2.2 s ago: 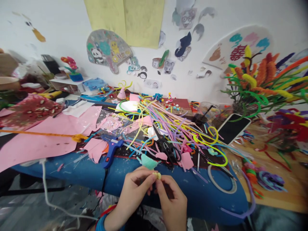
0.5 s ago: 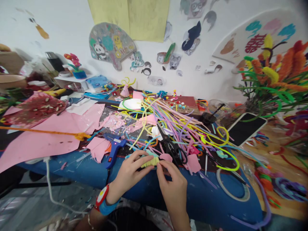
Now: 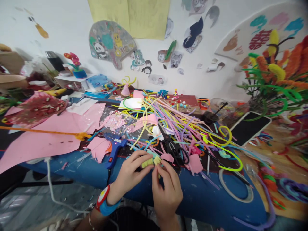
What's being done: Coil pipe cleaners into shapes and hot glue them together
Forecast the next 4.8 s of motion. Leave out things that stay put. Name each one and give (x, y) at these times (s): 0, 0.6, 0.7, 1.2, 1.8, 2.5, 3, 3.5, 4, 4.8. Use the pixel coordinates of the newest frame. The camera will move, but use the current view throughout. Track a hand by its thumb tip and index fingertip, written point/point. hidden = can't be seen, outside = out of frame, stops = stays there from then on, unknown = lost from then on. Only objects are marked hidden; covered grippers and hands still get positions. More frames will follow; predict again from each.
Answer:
small yellow pipe cleaner coil: (157, 160) (162, 166) (160, 167) (151, 163) (146, 128) (157, 124) (162, 125) (162, 124) (155, 133) (157, 150)
black scissors: (170, 145) (170, 145) (170, 145) (168, 145) (172, 149) (166, 141) (166, 143) (167, 142) (166, 138) (166, 138)
left hand: (150, 164)/(153, 157) (148, 168)/(153, 163) (149, 170)/(152, 159) (150, 156)/(150, 159) (142, 123)/(144, 125) (153, 121)/(155, 122) (158, 123)/(161, 125) (158, 122)/(161, 123) (154, 128)/(155, 132) (155, 146)/(158, 150)
right hand: (158, 169)/(156, 166) (168, 171)/(166, 171) (167, 172)/(163, 174) (174, 158)/(174, 157) (170, 158)/(169, 149) (162, 154)/(157, 142) (165, 156)/(159, 142) (164, 151)/(159, 153) (173, 135)/(171, 127) (162, 151)/(158, 154)

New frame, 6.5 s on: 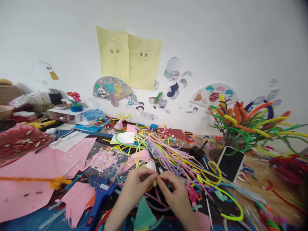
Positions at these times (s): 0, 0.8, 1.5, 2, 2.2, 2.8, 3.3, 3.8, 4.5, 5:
small yellow pipe cleaner coil: (155, 182) (162, 180) (162, 182) (166, 188) (165, 186) (165, 186) (162, 212) (154, 211) (157, 203) (147, 208)
teal and yellow pipe cleaner wedge: (144, 216) (144, 216) (144, 216) (144, 216) (144, 216) (144, 216) (144, 220) (146, 212) (143, 209) (140, 212)
left hand: (157, 175)/(158, 178) (163, 183)/(164, 184) (164, 185)/(162, 198) (170, 190)/(165, 209) (170, 187)/(166, 207) (170, 187)/(167, 204) outside/(155, 200) (141, 219)/(152, 201) (145, 216)/(145, 203) (143, 217)/(145, 205)
right hand: (159, 179)/(158, 184) (162, 182)/(164, 183) (163, 178)/(164, 183) (166, 180)/(166, 189) (166, 180)/(164, 185) (166, 182)/(165, 189) (164, 208)/(163, 212) (155, 208)/(153, 212) (158, 206)/(158, 213) (151, 213)/(148, 210)

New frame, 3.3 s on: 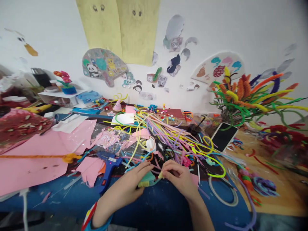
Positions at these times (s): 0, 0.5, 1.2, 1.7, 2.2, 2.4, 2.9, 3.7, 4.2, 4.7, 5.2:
small yellow pipe cleaner coil: (161, 175) (154, 174) (156, 169) (148, 173) (149, 173) (149, 174) (149, 173) (165, 177) (169, 185) stops
teal and yellow pipe cleaner wedge: (146, 180) (147, 175) (144, 174) (142, 175) (143, 176) (143, 174) (144, 176) (145, 176) (84, 206) (80, 181) (84, 178)
blue hot glue gun: (110, 166) (110, 166) (110, 166) (110, 166) (110, 166) (110, 166) (110, 166) (110, 166) (110, 166) (107, 167) (116, 156)
left hand: (138, 188)/(155, 167) (144, 180)/(152, 168) (147, 178)/(147, 170) (145, 179)/(146, 171) (144, 180)/(146, 171) (144, 180)/(150, 174) (144, 181)/(149, 173) (142, 181)/(147, 170) (92, 202)/(85, 195) (84, 180)/(78, 177) (90, 178)/(84, 174)
right hand: (162, 172)/(161, 175) (155, 173)/(153, 175) (158, 171)/(158, 175) (152, 176)/(149, 174) (152, 176)/(150, 177) (153, 177)/(149, 177) (152, 180)/(148, 175) (165, 181)/(165, 182) (138, 178)/(137, 185) (101, 174)/(113, 177) (109, 170)/(109, 170)

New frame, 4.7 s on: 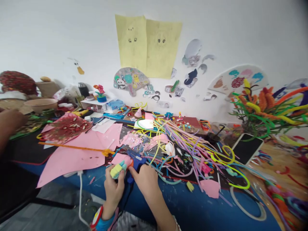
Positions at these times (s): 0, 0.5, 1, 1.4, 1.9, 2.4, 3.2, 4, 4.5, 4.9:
teal and yellow pipe cleaner wedge: (118, 169) (121, 167) (134, 158) (130, 158) (123, 160) (131, 163) (130, 163) (130, 163) (129, 164) (127, 163)
blue hot glue gun: (136, 162) (145, 153) (156, 164) (161, 170) (155, 172) (153, 176) stops
left hand: (121, 169)/(115, 167) (125, 168)/(120, 165) (134, 159)/(132, 155) (132, 160)/(129, 155) (122, 162)/(127, 157) (125, 152)/(131, 161) (125, 152)/(131, 160) (124, 153)/(129, 161) (124, 153)/(129, 161) (122, 152)/(128, 161)
right hand: (132, 167)/(140, 172) (141, 164)/(139, 164) (148, 167)/(148, 167) (152, 169)/(151, 169) (149, 172)/(149, 171) (148, 176)/(147, 179) (150, 178)/(152, 174) (147, 177)/(146, 181) (148, 180)/(150, 176) (148, 179)/(149, 176)

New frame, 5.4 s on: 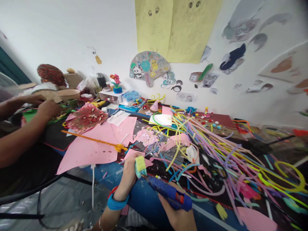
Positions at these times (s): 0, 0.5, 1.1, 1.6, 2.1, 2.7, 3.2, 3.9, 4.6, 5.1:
teal and yellow pipe cleaner wedge: (141, 167) (141, 167) (137, 166) (140, 167) (139, 166) (137, 166) (132, 164) (125, 169) (161, 183) (193, 195)
blue hot glue gun: (169, 192) (171, 191) (172, 188) (169, 193) (170, 191) (170, 191) (170, 189) (155, 152) (157, 158) (160, 160)
left hand: (135, 152)/(141, 163) (136, 153)/(141, 164) (132, 151)/(138, 164) (134, 152)/(140, 164) (134, 152)/(140, 164) (132, 152)/(138, 164) (128, 149)/(134, 163) (117, 156)/(127, 166) unknown
right hand: (162, 191)/(160, 196) (163, 193)/(164, 186) (163, 190)/(162, 187) (160, 194)/(157, 193) (160, 196)/(161, 186) (160, 195)/(161, 185) (161, 191)/(162, 186) (162, 151)/(160, 151) (167, 164)/(164, 166) (234, 224)/(226, 211)

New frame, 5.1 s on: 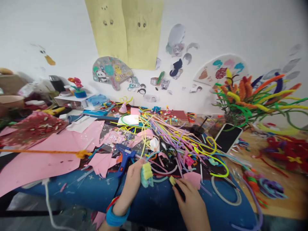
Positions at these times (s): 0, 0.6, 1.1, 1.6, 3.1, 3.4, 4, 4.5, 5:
small yellow pipe cleaner coil: (172, 181) (172, 181) (172, 180) (157, 181) (156, 182) (155, 182) (160, 174) (169, 176) (162, 173)
teal and yellow pipe cleaner wedge: (147, 175) (153, 176) (153, 176) (152, 175) (152, 174) (152, 174) (153, 169) (164, 169) (160, 166)
left hand: (143, 160)/(145, 171) (149, 160)/(152, 174) (148, 160)/(151, 173) (148, 160)/(150, 173) (148, 160)/(151, 172) (149, 160)/(151, 172) (145, 161)/(151, 167) (153, 174)/(158, 166) (160, 174)/(161, 170)
right hand: (176, 186)/(175, 180) (178, 190)/(172, 182) (175, 181)/(174, 181) (161, 183)/(159, 186) (161, 180)/(157, 181) (161, 180)/(155, 180) (161, 182)/(164, 169) (165, 173)/(165, 167) (166, 171)/(163, 166)

